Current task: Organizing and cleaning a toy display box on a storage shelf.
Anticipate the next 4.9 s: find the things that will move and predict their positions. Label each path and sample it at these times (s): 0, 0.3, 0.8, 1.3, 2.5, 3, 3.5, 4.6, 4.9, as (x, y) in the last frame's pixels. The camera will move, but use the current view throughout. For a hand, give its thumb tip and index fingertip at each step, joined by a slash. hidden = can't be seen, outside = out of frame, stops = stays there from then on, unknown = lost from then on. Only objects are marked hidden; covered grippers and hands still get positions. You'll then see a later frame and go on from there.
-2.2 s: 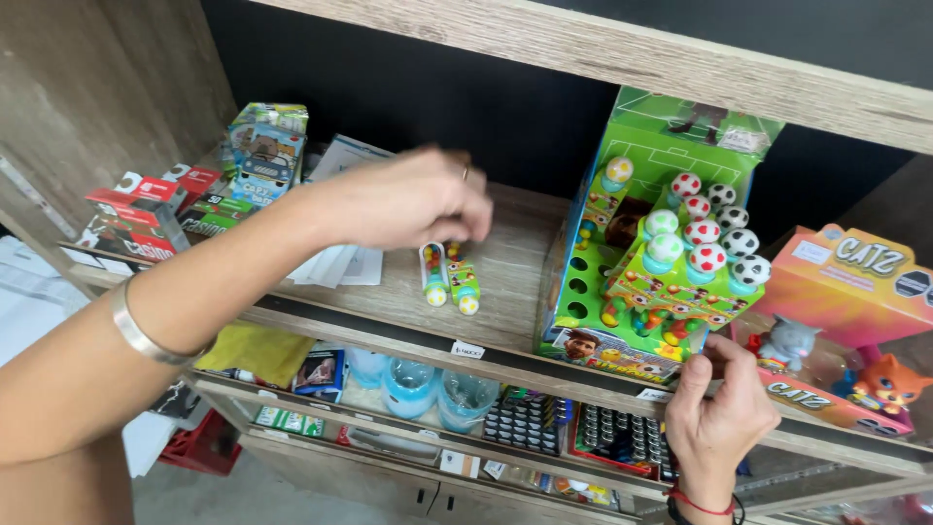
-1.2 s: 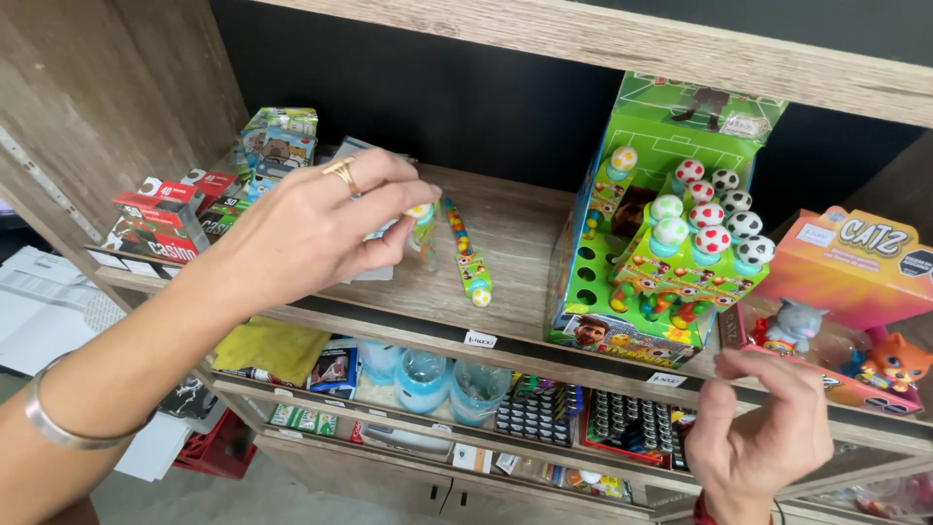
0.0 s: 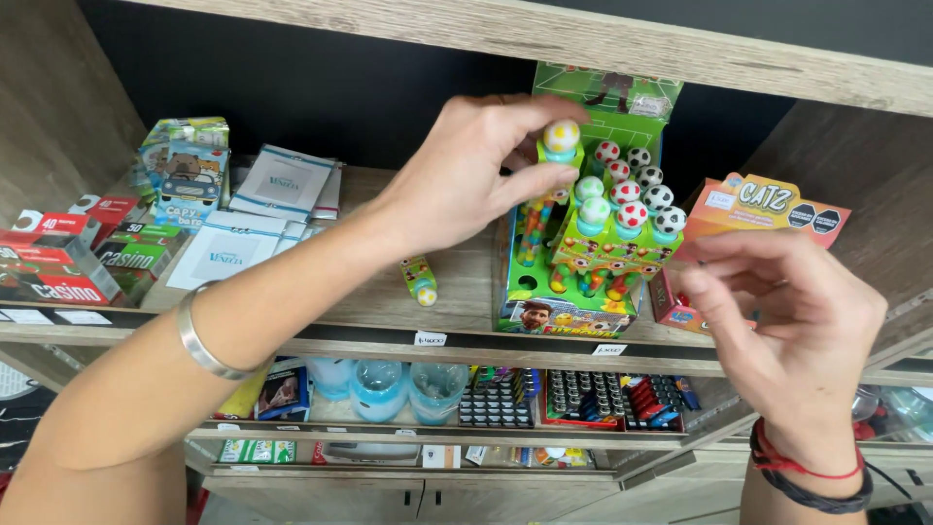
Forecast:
candy tube with yellow soccer ball top: (550, 181) (555, 171) (550, 190) (543, 204) (542, 216) stops
candy tube with yellow soccer ball top: (417, 273) (417, 273) (417, 273) (417, 273) (415, 221) (514, 198) (552, 217) (543, 237) (541, 237)
left hand: (565, 178)/(577, 128) (571, 146)/(575, 126) (557, 174)/(561, 142) (553, 190)/(551, 159) (407, 241)/(423, 214) (524, 197)/(508, 142) (578, 195)/(563, 168) (560, 234)/(544, 191) (541, 291)/(520, 161)
right hand: (687, 273)/(710, 249) (674, 281)/(686, 270) (639, 287)/(648, 269) (636, 288)/(644, 268) (632, 291)/(643, 273) (634, 292)/(644, 277) (634, 292)/(643, 278) (628, 294)/(636, 279) (638, 301)/(643, 276)

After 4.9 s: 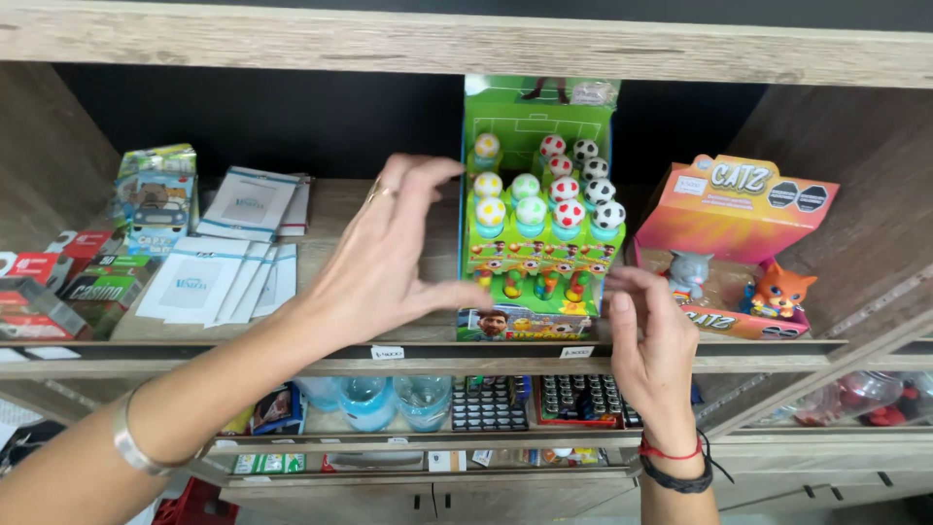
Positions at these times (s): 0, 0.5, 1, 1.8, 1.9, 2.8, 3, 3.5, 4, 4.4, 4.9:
candy tube with yellow soccer ball top: (487, 190) (493, 182) (497, 140) (469, 127) (468, 123) hidden hidden hidden hidden hidden hidden
candy tube with yellow soccer ball top: (487, 251) (490, 240) (498, 192) (469, 182) (468, 178) (458, 165) (458, 165) hidden hidden hidden hidden
green soccer candy display box: (535, 236) (538, 224) (536, 184) (511, 174) (509, 170) (502, 196) stops
yellow cleaning cloth: (239, 420) (239, 420) (239, 420) (239, 420) (239, 420) (239, 420) (239, 420) (239, 420) (172, 392) (166, 386) outside
left hand: (492, 306)/(457, 174) (479, 319)/(458, 151) (485, 276)/(463, 119) (461, 261)/(449, 108) (455, 260)/(448, 107) (445, 293)/(364, 197) outside outside (193, 405)/(202, 396) (201, 373)/(196, 376) outside/(83, 510)
right hand: (608, 305)/(612, 278) (586, 318)/(608, 283) (588, 274)/(600, 238) (626, 427)/(638, 397) (625, 444)/(636, 414) (568, 508)/(572, 479) (530, 510)/(525, 487) outside outside outside outside/(278, 484)

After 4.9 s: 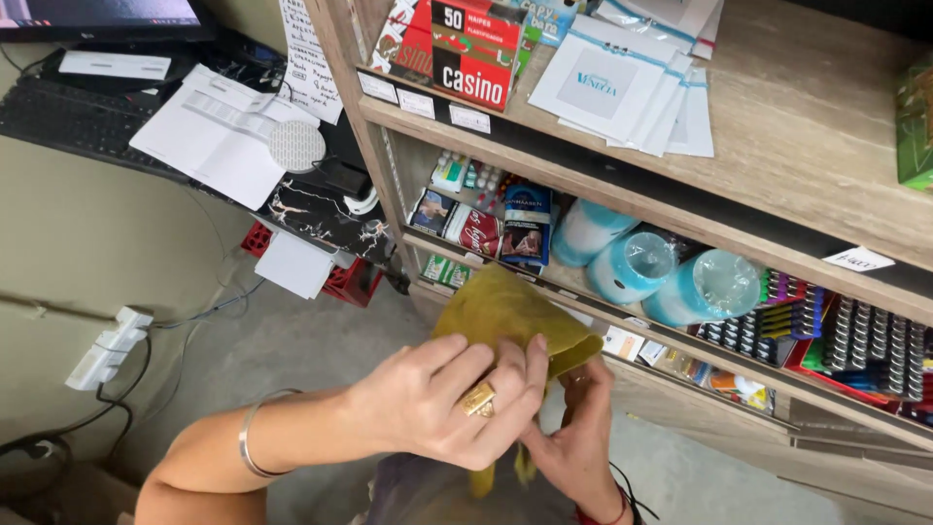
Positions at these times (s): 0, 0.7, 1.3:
yellow cleaning cloth: (510, 324) (516, 393) (622, 394)
left hand: (523, 353)/(534, 338) (541, 311)/(550, 311) (542, 442)/(555, 400)
right hand: (511, 419)/(567, 358) (589, 344)/(556, 334) (555, 428)/(533, 402)

